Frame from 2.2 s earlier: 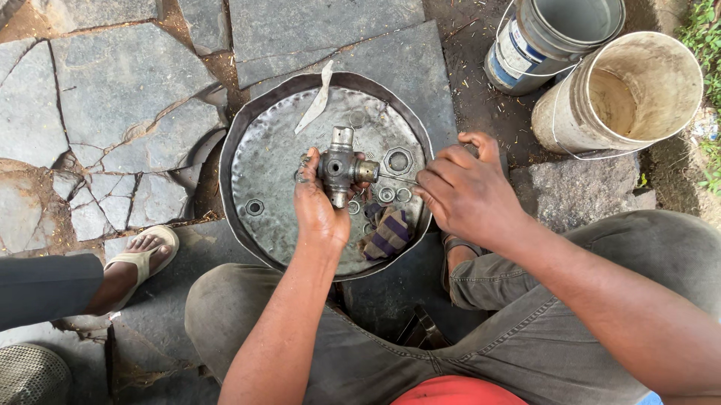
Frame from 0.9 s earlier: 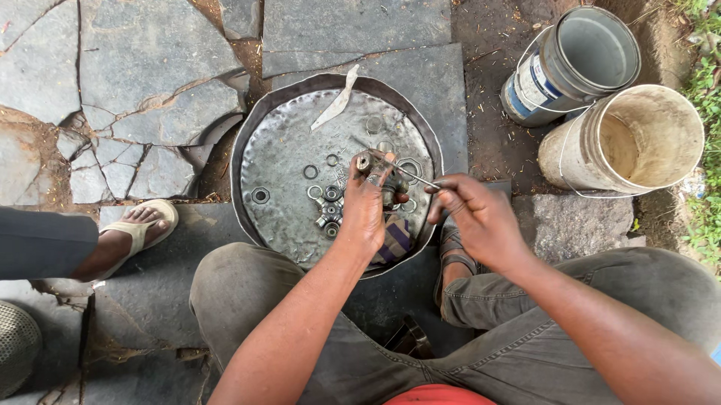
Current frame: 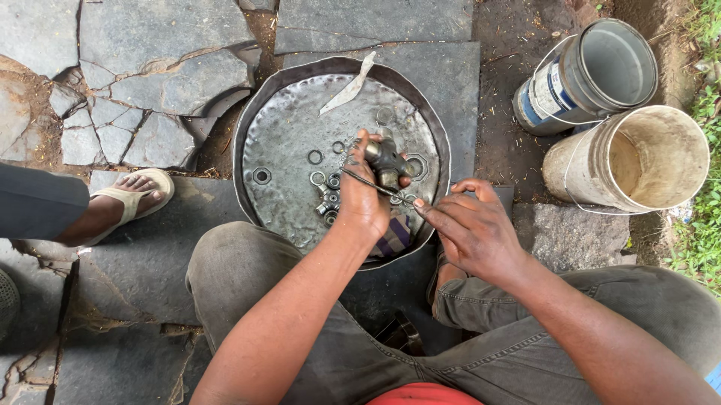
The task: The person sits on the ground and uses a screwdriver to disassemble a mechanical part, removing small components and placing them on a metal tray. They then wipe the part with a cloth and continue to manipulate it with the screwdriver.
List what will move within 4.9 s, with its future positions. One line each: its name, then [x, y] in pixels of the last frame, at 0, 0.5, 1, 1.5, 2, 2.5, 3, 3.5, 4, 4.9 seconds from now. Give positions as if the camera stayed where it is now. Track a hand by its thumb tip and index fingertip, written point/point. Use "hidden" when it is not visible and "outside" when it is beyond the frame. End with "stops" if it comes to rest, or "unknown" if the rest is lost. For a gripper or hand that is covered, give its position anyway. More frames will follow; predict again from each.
metal universal joint cross: [386, 161] [385, 158] [412, 178] [381, 146] [409, 177] [406, 175] [368, 133] [417, 163] [425, 183] [364, 128]
thin metal rod (screwdriver): [383, 191] [418, 180] [388, 207] [398, 199] [383, 199] [386, 204] [496, 150] [471, 135] [464, 128] [458, 165]
left hand: [361, 134]/[379, 143] [373, 135]/[372, 138] [395, 145]/[409, 157] [346, 121]/[367, 131] [394, 151]/[410, 164] [378, 143]/[399, 156] [353, 115]/[355, 111] [406, 158]/[407, 143] [436, 180]/[431, 168] [354, 109]/[363, 108]
right hand: [437, 222]/[417, 205] [462, 203]/[450, 215] [433, 216]/[428, 233] [453, 206]/[444, 217] [428, 217]/[426, 208] [426, 223]/[425, 207] [523, 175]/[512, 173] [475, 175]/[461, 178] [477, 168]/[467, 173] [508, 184]/[510, 171]

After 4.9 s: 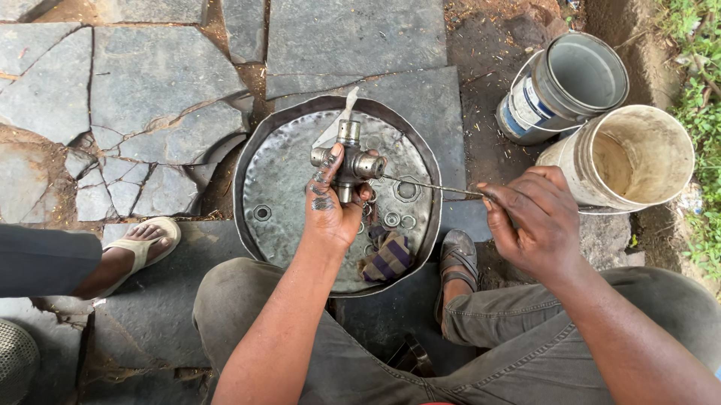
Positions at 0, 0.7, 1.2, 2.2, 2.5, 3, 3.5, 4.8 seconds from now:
metal universal joint cross: [348, 162] [345, 161] [348, 161] [344, 161] [352, 164] [370, 174] [371, 176] [401, 193]
thin metal rod (screwdriver): [437, 187] [435, 183] [435, 184] [446, 179] [441, 181] [436, 200] [431, 203] [438, 212]
left hand: [336, 147]/[346, 144] [336, 148]/[344, 144] [339, 148]/[344, 142] [333, 148]/[342, 148] [343, 150]/[352, 153] [371, 162]/[373, 162] [367, 160]/[375, 163] [400, 185]/[396, 184]
right hand: [487, 199]/[485, 188] [485, 191]/[484, 183] [480, 196]/[479, 186] [496, 192]/[491, 181] [489, 193]/[480, 182] [452, 211]/[452, 202] [443, 215]/[454, 208] [437, 221]/[445, 218]

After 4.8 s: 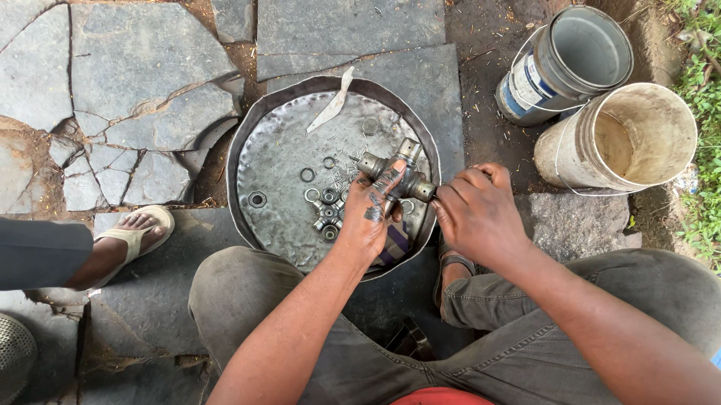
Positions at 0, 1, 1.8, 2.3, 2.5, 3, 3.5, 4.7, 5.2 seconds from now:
metal universal joint cross: [398, 178] [370, 160] [360, 162] [372, 168] [339, 161] [339, 177] [323, 175] [341, 177] [331, 170]
thin metal rod (screwdriver): [436, 197] [428, 188] [428, 192] [429, 195] [399, 183] [389, 184] [378, 185] [389, 200] [404, 199]
left hand: [397, 169]/[392, 168] [368, 147]/[366, 149] [360, 152]/[359, 152] [369, 158]/[368, 161] [341, 154]/[344, 158] [338, 167]/[334, 167] [314, 165]/[324, 168] [338, 163]/[344, 167] [324, 155]/[330, 159]
right hand: [435, 205]/[444, 203] [441, 206]/[442, 202] outside outside outside outside/[378, 359] [392, 203]/[391, 179] [405, 214]/[401, 210] [436, 208]/[434, 228]

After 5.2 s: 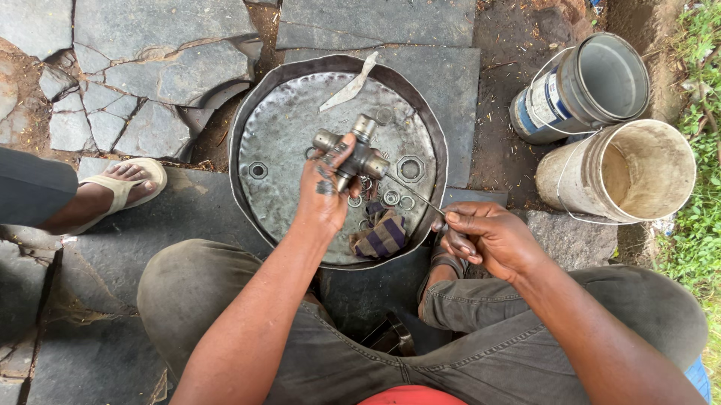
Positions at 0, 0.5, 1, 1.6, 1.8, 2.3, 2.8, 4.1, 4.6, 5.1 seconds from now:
metal universal joint cross: [351, 154] [335, 149] [376, 169] [343, 144] [347, 138] [346, 134] [335, 132] [358, 142] [392, 171] hidden
thin metal rod (screwdriver): [419, 197] [427, 176] [390, 201] [424, 188] [425, 186] [428, 178] [433, 164] hidden [460, 53] hidden
purple and tan striped cloth: [380, 234] [380, 234] [380, 234] [380, 234] [380, 234] [394, 216] [323, 187] [368, 123] [445, 132] [372, 190]
left hand: [349, 138]/[351, 142] [333, 134]/[340, 141] [389, 163]/[377, 152] [344, 133]/[335, 122] [346, 132]/[332, 109] [375, 135]/[350, 120] [346, 119]/[349, 119] [389, 151]/[350, 133] [416, 174]/[402, 146] [393, 160]/[398, 152]
right hand: [450, 211]/[443, 230] [466, 207]/[451, 217] [430, 230]/[422, 210] [454, 204]/[447, 208] [420, 214]/[419, 210] [429, 196]/[425, 197] [442, 177]/[438, 171] [375, 112]/[388, 103] [475, 87]/[482, 83] [384, 176]/[385, 161]

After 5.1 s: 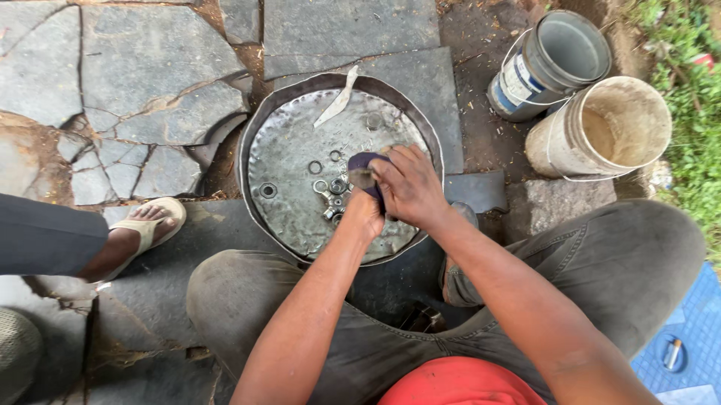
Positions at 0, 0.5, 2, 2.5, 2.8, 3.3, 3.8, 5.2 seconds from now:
metal universal joint cross: hidden hidden hidden [369, 168] [378, 188] [380, 191] [378, 179] [365, 169]
thin metal rod (screwdriver): hidden hidden hidden [367, 133] [379, 131] [387, 145] [409, 188] hidden
purple and tan striped cloth: [366, 174] [383, 171] [398, 185] [386, 154] [391, 171] [389, 161] [385, 154] [456, 210]
left hand: [382, 165]/[386, 158] [399, 182]/[384, 155] [392, 163]/[411, 168] [386, 154]/[386, 151] [387, 159]/[388, 159] [393, 164]/[391, 164] [385, 154]/[381, 150] [339, 144]/[366, 136]
right hand: [377, 176]/[374, 162] [403, 133]/[397, 139] [407, 132]/[401, 130] [395, 162]/[393, 153] [407, 158]/[402, 166] [404, 178]/[408, 175] [420, 210]/[425, 209] [485, 190]/[478, 192]

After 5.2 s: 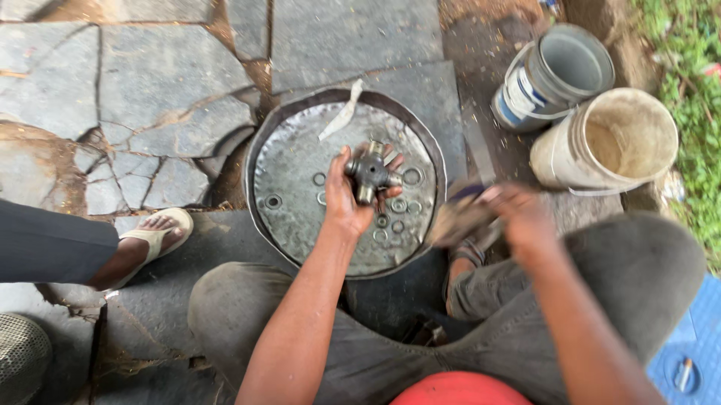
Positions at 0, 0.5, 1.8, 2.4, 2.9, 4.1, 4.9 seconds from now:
metal universal joint cross: [371, 173] [359, 172] [343, 176] [365, 184] [371, 187] [367, 192] [362, 195]
thin metal rod (screwdriver): hidden [407, 219] [429, 191] [417, 192] hidden [417, 189] hidden
purple and tan striped cloth: [462, 216] [396, 251] stops
left hand: [345, 148]/[373, 140] [330, 148]/[370, 128] [318, 151]/[359, 165] [343, 160]/[373, 173] [368, 170]/[368, 169] [348, 165]/[352, 178] [342, 165]/[346, 176]
right hand: [492, 196]/[486, 198] [428, 233]/[431, 230] [481, 212]/[463, 195] [422, 199]/[421, 191] [415, 202]/[411, 205] [412, 210]/[407, 202] [423, 207]/[420, 224]

